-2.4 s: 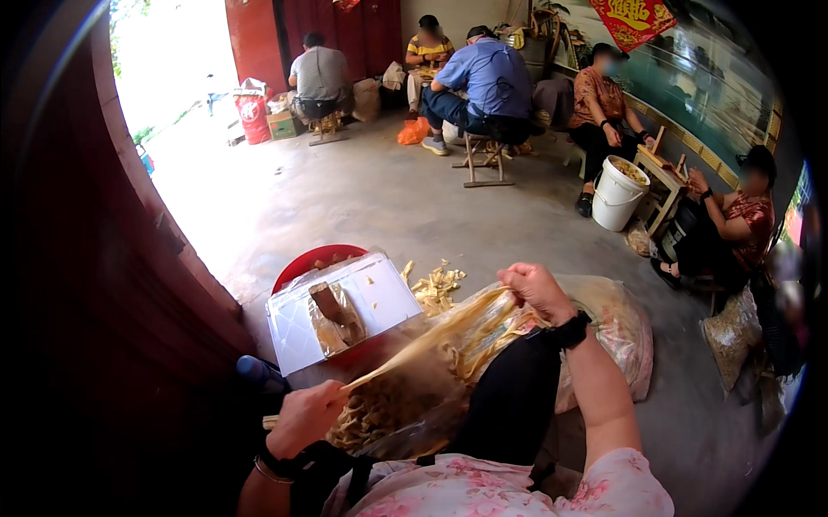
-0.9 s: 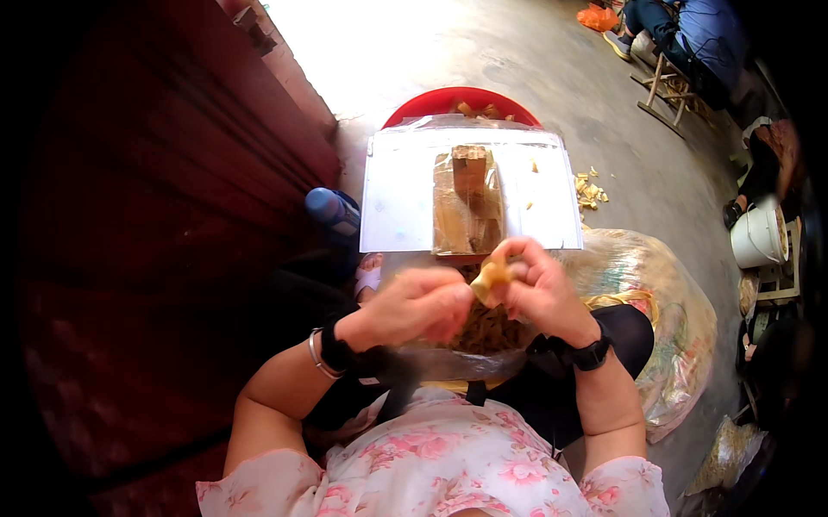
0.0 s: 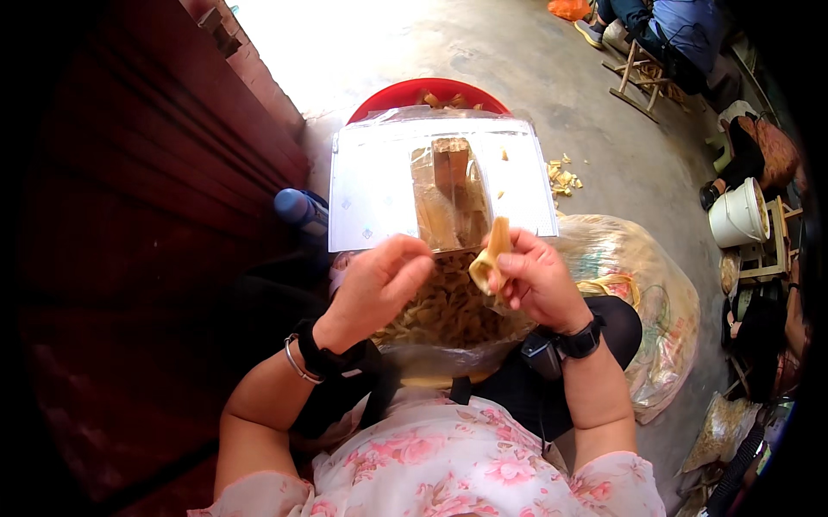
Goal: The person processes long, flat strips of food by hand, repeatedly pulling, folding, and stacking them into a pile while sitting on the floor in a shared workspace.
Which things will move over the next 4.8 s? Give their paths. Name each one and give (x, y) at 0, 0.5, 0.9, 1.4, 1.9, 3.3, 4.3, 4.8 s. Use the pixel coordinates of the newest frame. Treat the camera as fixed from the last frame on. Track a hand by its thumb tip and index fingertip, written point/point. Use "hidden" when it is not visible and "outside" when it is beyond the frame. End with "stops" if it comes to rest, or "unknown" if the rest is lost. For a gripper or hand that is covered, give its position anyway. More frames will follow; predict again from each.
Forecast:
long pale yellow tofu skin strip: (492, 258) (475, 308) (464, 282) (465, 289) (477, 285) (470, 223) (482, 245) (477, 267)
left hand: (427, 267)/(432, 248) (462, 302)/(465, 283) (455, 291)/(449, 274) (443, 276)/(438, 268) (459, 291)/(440, 291) (431, 228)/(436, 218) (421, 255)/(426, 247) (466, 292)/(478, 273)
right hand: (498, 255)/(484, 240) (481, 276)/(460, 265) (472, 290)/(461, 278) (478, 293)/(453, 283) (492, 258)/(477, 263) (500, 235)/(495, 220) (515, 279)/(495, 265) (486, 275)/(468, 280)

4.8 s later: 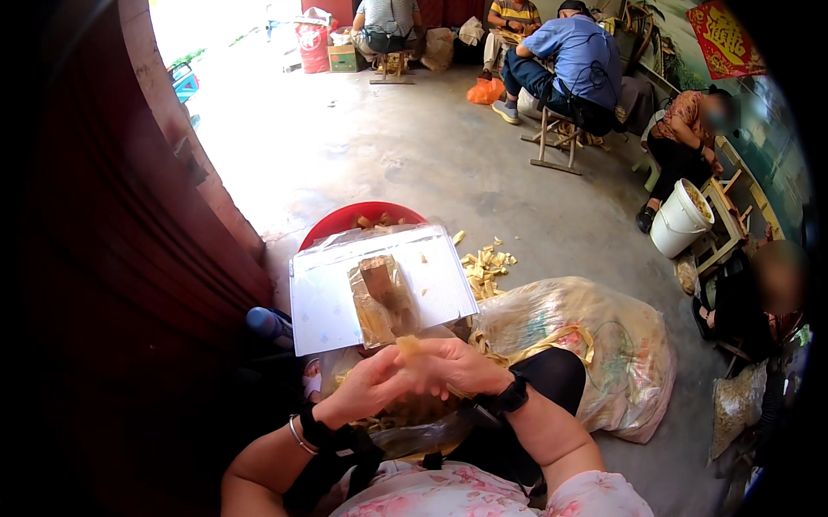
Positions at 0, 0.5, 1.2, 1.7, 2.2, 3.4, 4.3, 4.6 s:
long pale yellow tofu skin strip: (411, 350) (418, 360) (416, 350) (413, 379) (413, 361) (413, 324) (428, 351) (424, 320)
left hand: (408, 371)/(416, 355) (405, 369)/(405, 358) (404, 364)/(398, 365) (409, 357)/(414, 365) (396, 367)/(390, 366) (377, 355)/(380, 343) (382, 366)/(382, 355) (385, 360)/(383, 352)
right hand: (417, 354)/(406, 361) (412, 365)/(405, 346) (431, 333)/(423, 331) (414, 341)/(416, 332) (422, 338)/(423, 332) (453, 340)/(427, 327) (460, 357)/(445, 343) (462, 330)/(444, 326)

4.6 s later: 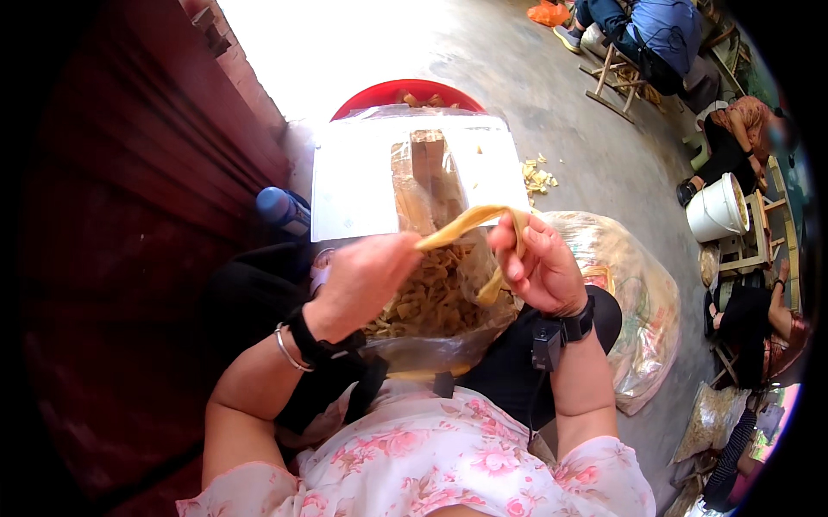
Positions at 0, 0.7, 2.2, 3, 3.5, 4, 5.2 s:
long pale yellow tofu skin strip: (476, 217) (471, 249) (473, 260) (443, 211) (446, 242) (459, 258) (447, 267)
left hand: (418, 259)/(417, 248) (439, 265)/(438, 255) (437, 274)/(431, 282) (407, 223)/(409, 212) (419, 245)/(435, 230) (439, 262)/(447, 279) (429, 256)/(423, 245)
right hand: (524, 239)/(501, 229) (472, 251)/(455, 241) (489, 216)/(488, 219) (469, 218)/(471, 211) (454, 248)/(448, 254) (460, 261)/(447, 242) (456, 273)/(433, 255)

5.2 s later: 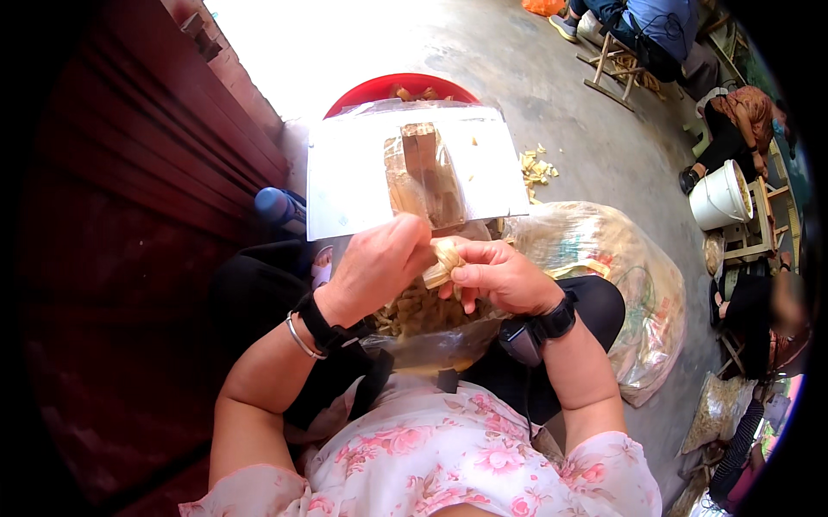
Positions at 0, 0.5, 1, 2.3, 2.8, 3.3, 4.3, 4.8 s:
long pale yellow tofu skin strip: (445, 261) (470, 255) (456, 259) (435, 312) (446, 320) (429, 279) (453, 280) (441, 255)
left hand: (426, 251)/(420, 240) (436, 256)/(435, 262) (435, 262)/(421, 263) (419, 316)/(426, 322) (426, 313)/(440, 299) (416, 285)/(418, 274) (438, 266)/(434, 273) (413, 262)/(412, 254)
right hand: (454, 267)/(431, 250) (485, 210)/(484, 213) (468, 220)/(470, 216) (442, 318)/(433, 305) (451, 294)/(433, 289) (438, 290)/(433, 278) (452, 237)/(452, 238) (456, 233)/(461, 231)

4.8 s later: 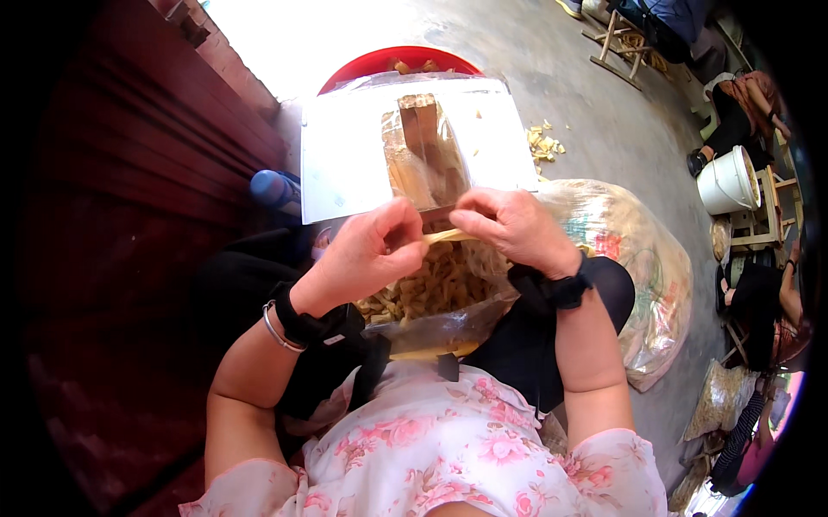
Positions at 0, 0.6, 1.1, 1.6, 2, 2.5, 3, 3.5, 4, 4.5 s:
long pale yellow tofu skin strip: (444, 237) (460, 175) (434, 222) (445, 226) (439, 239) (446, 247) (462, 237) (459, 261) (447, 166) (455, 249)
left hand: (414, 245)/(412, 237) (392, 206)/(402, 184) (411, 265)/(407, 276) (416, 240)/(428, 222) (426, 246)/(428, 230) (425, 245)/(427, 233) (427, 252)/(420, 264) (445, 257)/(434, 262) (398, 191)/(403, 178) (413, 228)/(435, 205)
right hand: (460, 212)/(465, 211) (474, 187)/(473, 190) (459, 245)/(432, 208) (452, 213)/(433, 218) (442, 242)/(439, 222) (464, 254)/(436, 244) (479, 192)/(475, 197) (453, 218)/(458, 214) (476, 186)/(472, 175) (452, 234)/(446, 245)

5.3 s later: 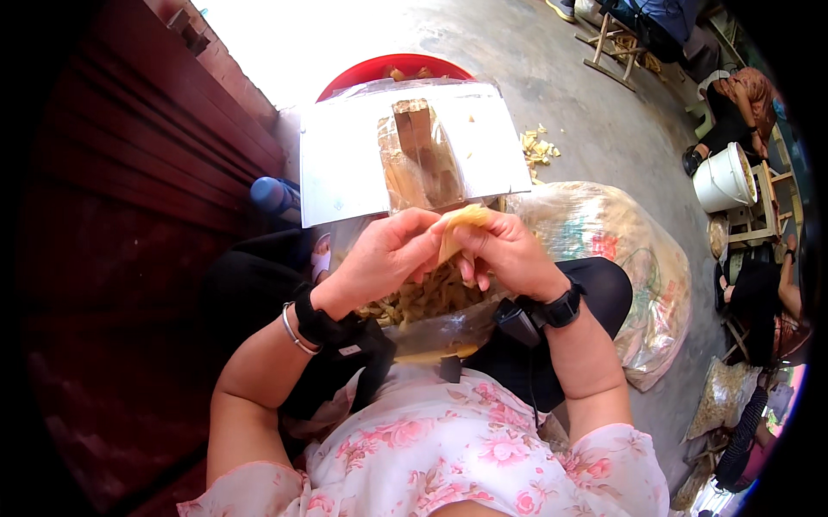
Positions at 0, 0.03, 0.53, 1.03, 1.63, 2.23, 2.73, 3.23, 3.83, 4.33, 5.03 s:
long pale yellow tofu skin strip: (461, 224) (464, 219) (444, 236) (442, 230) (459, 249) (432, 163) (443, 228) (456, 224) (442, 239) (440, 243) (463, 237)
left hand: (438, 240)/(444, 231) (438, 240)/(441, 232) (426, 241)/(431, 230) (434, 240)/(423, 236) (440, 243)/(437, 248) (392, 177)/(400, 167) (401, 217)/(407, 203) (422, 230)/(433, 229) (429, 244)/(436, 230) (427, 240)/(420, 235) (425, 256)/(415, 268)
right hand: (459, 226)/(440, 228) (462, 222)/(442, 226) (442, 245)/(436, 222) (453, 227)/(427, 216) (457, 205)/(463, 205) (463, 164)/(464, 157) (466, 257)/(450, 256) (450, 246)/(437, 225) (445, 239)/(438, 223) (454, 252)/(433, 253) (494, 175)/(495, 183)

